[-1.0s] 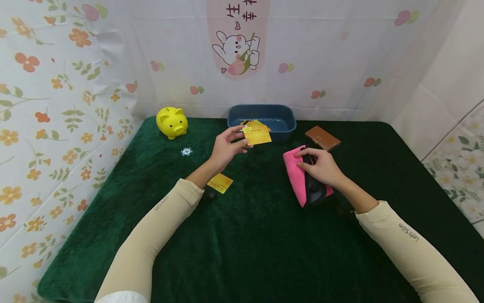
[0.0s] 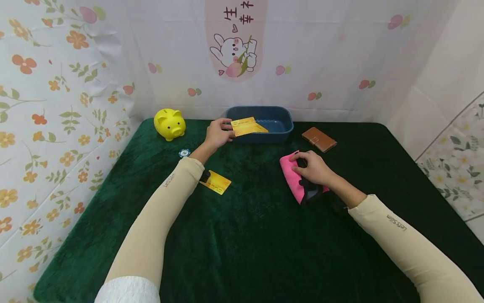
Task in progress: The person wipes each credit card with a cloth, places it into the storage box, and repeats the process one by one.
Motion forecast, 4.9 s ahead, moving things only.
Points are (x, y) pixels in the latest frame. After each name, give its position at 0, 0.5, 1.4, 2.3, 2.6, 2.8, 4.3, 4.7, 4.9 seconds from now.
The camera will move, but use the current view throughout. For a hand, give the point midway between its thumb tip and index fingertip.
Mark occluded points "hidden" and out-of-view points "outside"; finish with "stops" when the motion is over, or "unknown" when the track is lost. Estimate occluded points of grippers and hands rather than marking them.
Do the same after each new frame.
left hand: (236, 126) (237, 130) (239, 158) (215, 174) (211, 178) (210, 178) (213, 180) (217, 175) (220, 172)

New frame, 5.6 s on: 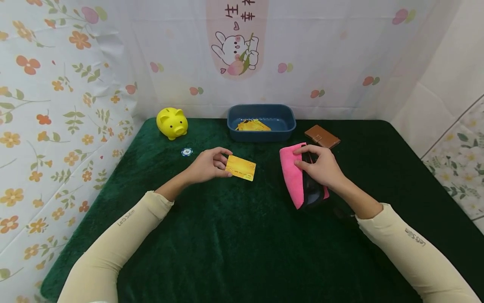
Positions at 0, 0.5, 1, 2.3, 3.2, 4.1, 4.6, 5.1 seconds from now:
yellow credit card: (240, 167) (251, 158) (259, 157) (266, 160) (259, 161) (266, 156) stops
pink and black cloth: (299, 176) (292, 180) (289, 181) (290, 177) (281, 179) (286, 186) (295, 182) (299, 173)
left hand: (234, 165) (243, 158) (249, 157) (259, 160) (262, 160) (260, 156) stops
right hand: (298, 157) (293, 158) (288, 159) (290, 155) (280, 158) (281, 168) (294, 163) (298, 153)

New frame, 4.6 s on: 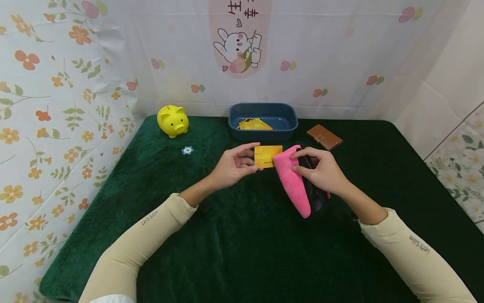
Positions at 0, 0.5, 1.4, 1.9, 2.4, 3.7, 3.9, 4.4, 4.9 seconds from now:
yellow credit card: (268, 157) (268, 159) (271, 154) (271, 154) (265, 146) (259, 146) (260, 148) (263, 150) (266, 153)
left hand: (261, 156) (260, 159) (259, 155) (258, 156) (256, 150) (251, 150) (251, 149) (254, 152) (258, 155)
right hand: (296, 163) (300, 153) (298, 158) stops

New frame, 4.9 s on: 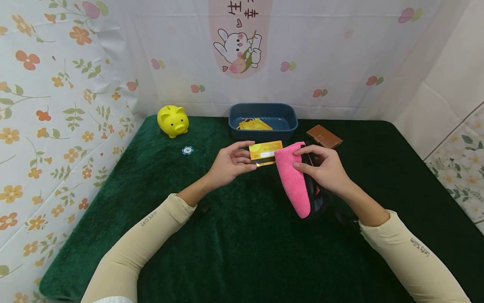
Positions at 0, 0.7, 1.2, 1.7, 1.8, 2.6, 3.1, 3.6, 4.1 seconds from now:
yellow credit card: (266, 153) (268, 157) (263, 158) (258, 158) (257, 157) (268, 151) (263, 153) (261, 150) (257, 142)
pink and black cloth: (297, 180) (297, 175) (287, 176) (281, 178) (281, 178) (290, 180) (293, 172) (297, 166) (304, 175)
left hand: (258, 155) (260, 158) (262, 158) (263, 157) (262, 156) (258, 151) (254, 152) (252, 150) (249, 142)
right hand: (300, 159) (299, 154) (289, 155) (281, 157) (281, 158) (289, 162) (295, 153) (300, 146) (304, 155)

